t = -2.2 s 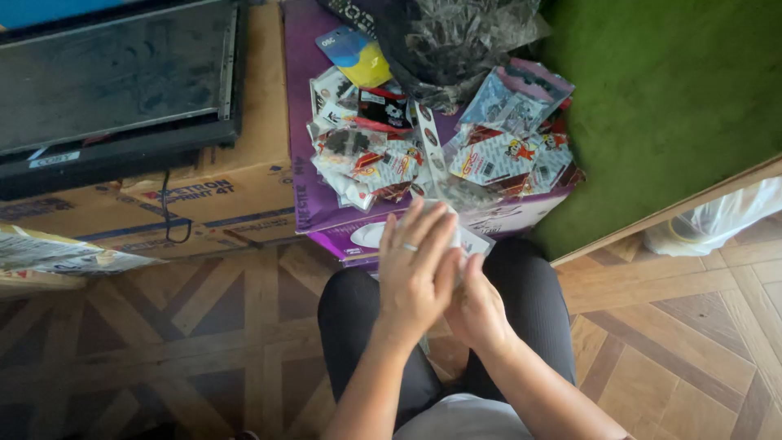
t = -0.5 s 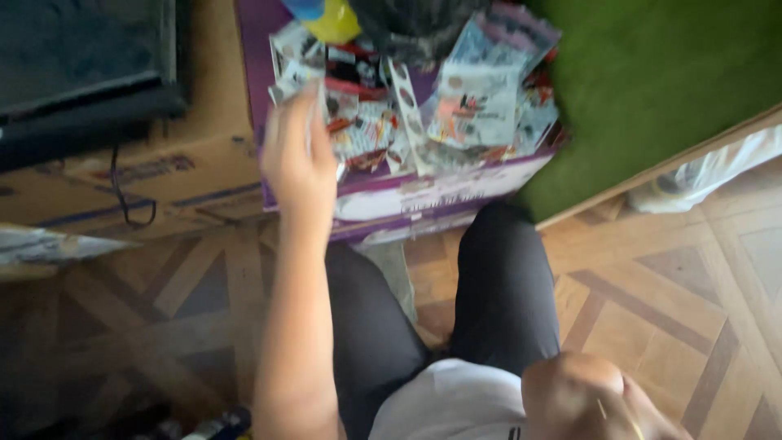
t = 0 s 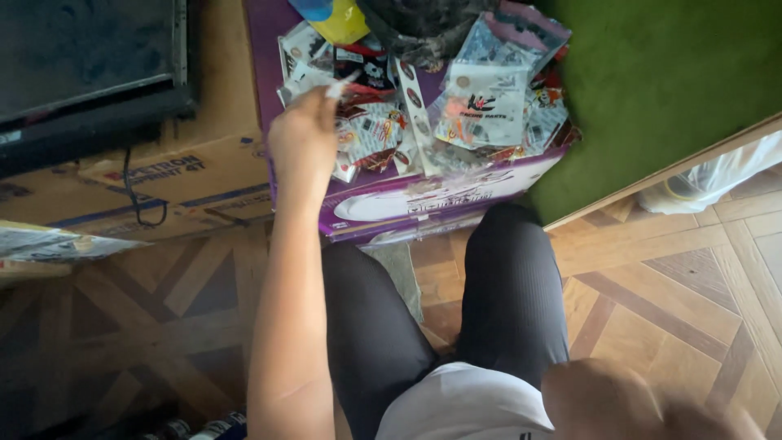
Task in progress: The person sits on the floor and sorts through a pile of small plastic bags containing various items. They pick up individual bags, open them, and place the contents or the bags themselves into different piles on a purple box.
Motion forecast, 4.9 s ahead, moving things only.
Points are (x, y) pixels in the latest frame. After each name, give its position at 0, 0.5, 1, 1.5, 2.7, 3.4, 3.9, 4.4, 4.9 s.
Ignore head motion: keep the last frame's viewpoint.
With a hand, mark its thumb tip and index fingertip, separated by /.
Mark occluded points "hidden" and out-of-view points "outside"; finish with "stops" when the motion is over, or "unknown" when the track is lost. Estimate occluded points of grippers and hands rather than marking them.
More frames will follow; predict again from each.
white wiping cloth: (332, 93) (455, 207) (476, 213) (413, 189) (454, 211) (444, 202) (361, 208) (262, 153) (276, 156)
clear printed sprocket packet: (312, 92) (480, 234) (492, 226) (459, 233) (411, 216) (455, 237) (474, 115) (489, 114) (489, 114)
left hand: (330, 106)/(327, 92) (470, 278)/(475, 229) (479, 264)/(488, 227) (414, 226)/(418, 196) (456, 249)/(465, 218) (438, 245)/(438, 212) (344, 212)/(338, 199) (266, 166)/(267, 158) (284, 171)/(279, 157)
right hand: (601, 352)/(603, 352) (527, 208)/(455, 171) (558, 207)/(475, 183) (500, 202)/(457, 182) (487, 232)/(433, 216) (495, 196)/(468, 193) (442, 133)/(455, 99) (364, 161)/(359, 136) (342, 150)/(335, 141)

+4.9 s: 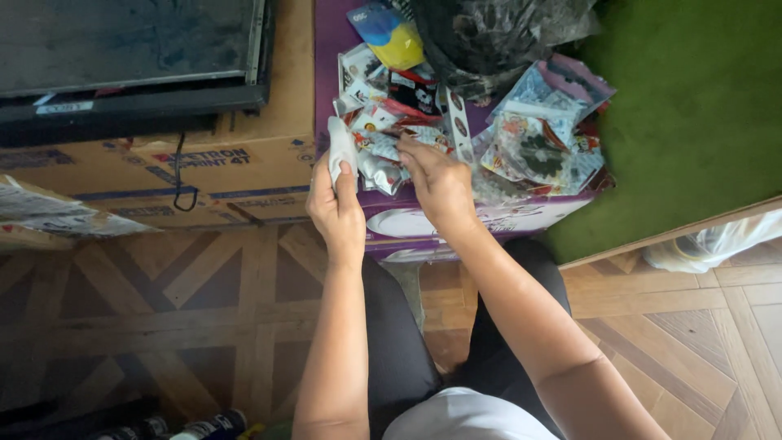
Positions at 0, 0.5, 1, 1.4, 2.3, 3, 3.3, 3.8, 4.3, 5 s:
white wiping cloth: (342, 149) (404, 198) (407, 235) (430, 210) (491, 209) (387, 196) (365, 156) (367, 154) (349, 166) (497, 233)
clear printed sprocket packet: (409, 144) (427, 216) (443, 234) (442, 231) (494, 249) (532, 132) (546, 142) stops
red and black sprocket packet: (413, 95) (413, 95) (413, 95) (413, 95) (413, 95) (413, 95) (413, 95) (414, 79) (419, 136) (518, 257)
left hand: (347, 164)/(344, 150) (435, 239)/(416, 203) (409, 230)/(424, 217) (434, 239)/(432, 236) (482, 235)/(484, 207) (379, 207)/(383, 197) (368, 171)/(366, 165) (371, 173)/(371, 167) (361, 186)/(359, 175) (516, 254)/(505, 208)
right hand: (401, 155)/(396, 146) (442, 212)/(430, 216) (492, 236)/(474, 237) (488, 235)/(479, 224) (493, 252)/(487, 230) (501, 149)/(522, 126) (418, 113)/(420, 93) (408, 107)/(414, 107) (456, 103)/(447, 95) (555, 237)/(543, 247)

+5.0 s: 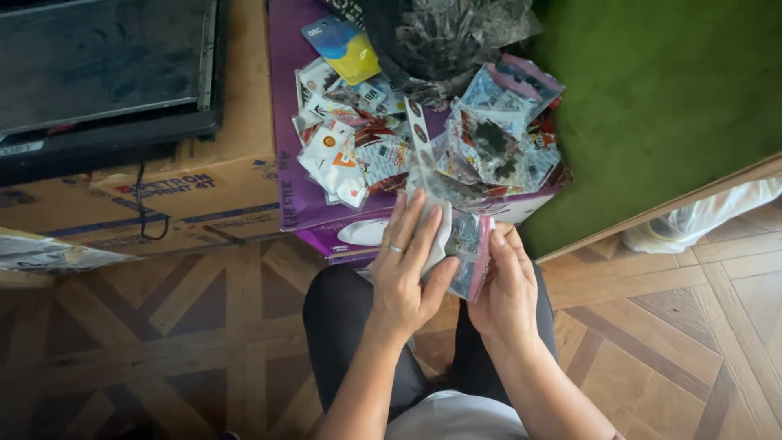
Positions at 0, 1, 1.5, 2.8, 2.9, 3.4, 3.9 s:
white wiping cloth: (437, 232) (400, 287) (457, 252) (393, 227) (388, 229) (359, 218) hidden
red and black sprocket packet: (462, 253) (432, 252) (460, 228) (464, 204) (482, 157) (503, 135) (503, 135)
left hand: (458, 250)/(442, 207) (413, 245)/(410, 243) (487, 281)/(490, 251) (403, 224)/(403, 230) (398, 226)/(400, 229) (370, 219)/(366, 220) (374, 192)/(386, 173)
right hand: (500, 230)/(490, 241) (481, 231)/(479, 233) (511, 258)/(471, 232) (490, 211)/(491, 216) (504, 177)/(505, 180) (516, 181)/(578, 147) (406, 262)/(407, 241)

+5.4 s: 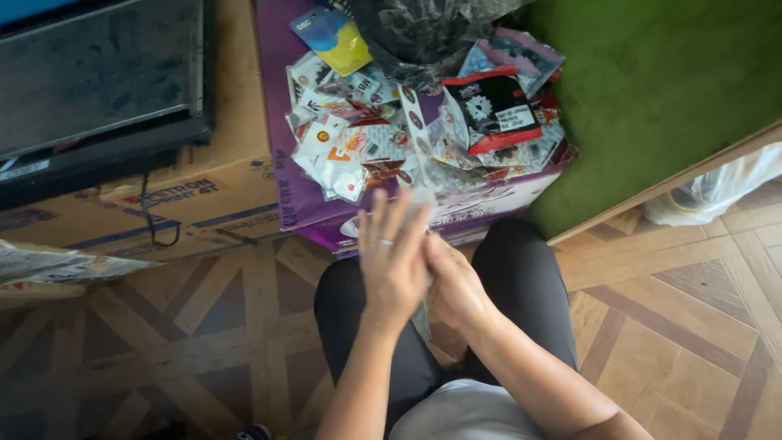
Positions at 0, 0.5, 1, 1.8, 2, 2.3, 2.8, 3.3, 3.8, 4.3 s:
white wiping cloth: (418, 205) (396, 249) (404, 230) (400, 234) (387, 232) (361, 227) (288, 172) (312, 167) (365, 186) (371, 190)
small clear printed sprocket packet: (425, 238) (409, 247) (409, 243) (510, 160) (501, 101) stops
clear patterned packet with dark sprocket: hidden hidden hidden (376, 143) (376, 143) (376, 143) (376, 143) (358, 137) (406, 184) (421, 197)
left hand: (419, 234)/(428, 203) (377, 274)/(398, 215) (412, 248)/(401, 230) (404, 236)/(398, 236) (385, 232)/(381, 234) (354, 224)/(349, 222) (290, 180)/(278, 167) (298, 179)/(294, 161) (396, 224)/(393, 194) (396, 232)/(398, 202)
right hand: (435, 236)/(410, 235) (426, 241)/(420, 227) (419, 250)/(423, 237) (527, 175)/(540, 176) (518, 122)/(521, 117) (487, 137)/(493, 121) (368, 178)/(360, 130) (373, 161)/(368, 147) (425, 196)/(416, 191) (443, 211)/(434, 198)

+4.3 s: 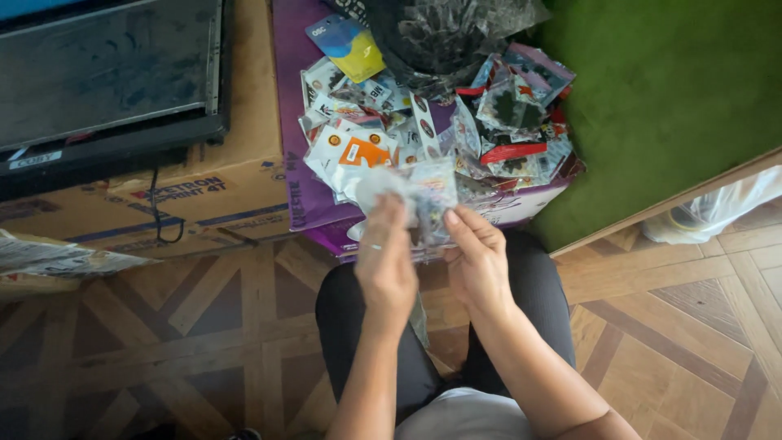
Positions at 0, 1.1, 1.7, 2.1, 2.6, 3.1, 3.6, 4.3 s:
white wiping cloth: (382, 192) (399, 250) (382, 263) (391, 258) (412, 255) (416, 256) (310, 138) (424, 214)
clear patterned packet with dark sprocket: (428, 202) (412, 254) (416, 265) (429, 255) (584, 161) (556, 140) (568, 142) (568, 142)
white and orange parts packet: (357, 152) (357, 152) (357, 152) (357, 152) (357, 152) (357, 152) (357, 152) (398, 197)
left hand: (405, 233)/(408, 204) (404, 271)/(394, 236) (410, 262)/(401, 248) (423, 257)/(409, 257) (397, 242)/(398, 239) (401, 242)/(402, 237) (366, 181)/(336, 154) (439, 260)/(452, 239)
right hand: (451, 215)/(441, 202) (420, 249)/(440, 245) (429, 255)/(442, 247) (454, 267)/(455, 267) (571, 197)/(570, 208) (558, 166)/(558, 166) (425, 225)/(423, 216) (461, 221)/(418, 213)

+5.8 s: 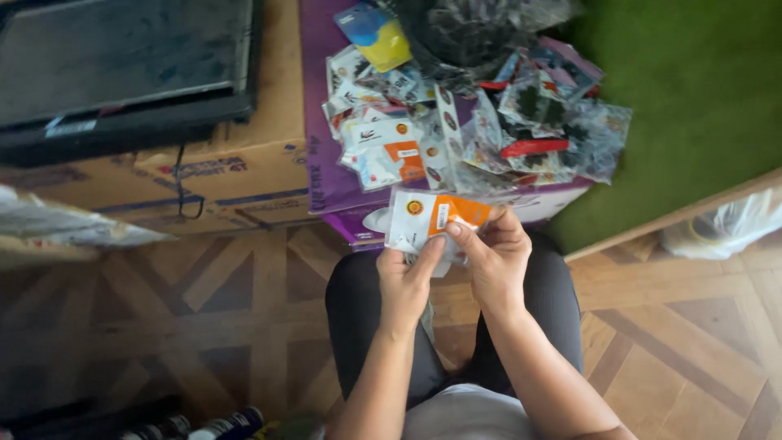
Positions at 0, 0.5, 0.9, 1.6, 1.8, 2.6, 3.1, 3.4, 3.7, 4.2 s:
white wiping cloth: (437, 259) hidden hidden (259, 168) (318, 156) (374, 158) (384, 164) (389, 172) (329, 175) (353, 189)
white and orange parts packet: (434, 220) (318, 198) (326, 182) (331, 185) (331, 185) (331, 185) (331, 185) (331, 185) (331, 185) hidden
white packet of small metal parts: (381, 138) (381, 138) (361, 145) (390, 141) (402, 141) (410, 130) (413, 131) (421, 147) (336, 163) (365, 170)
left hand: (447, 244)/(437, 229) (310, 195)/(288, 183) (324, 173)/(285, 160) (274, 146)/(232, 138) (359, 134)/(337, 126) (399, 181)/(397, 156) (416, 172)/(390, 141) (410, 177)/(392, 174) (338, 171)/(341, 159) (362, 194)/(367, 187)
right hand: (447, 226)/(469, 224) (366, 183)/(366, 155) (358, 178)/(369, 139) (420, 137)/(389, 128) (423, 133)/(400, 135) (449, 129)/(416, 127) (435, 130)/(415, 126) (439, 131)/(402, 122) (448, 122)/(410, 111) (402, 127)/(389, 105)

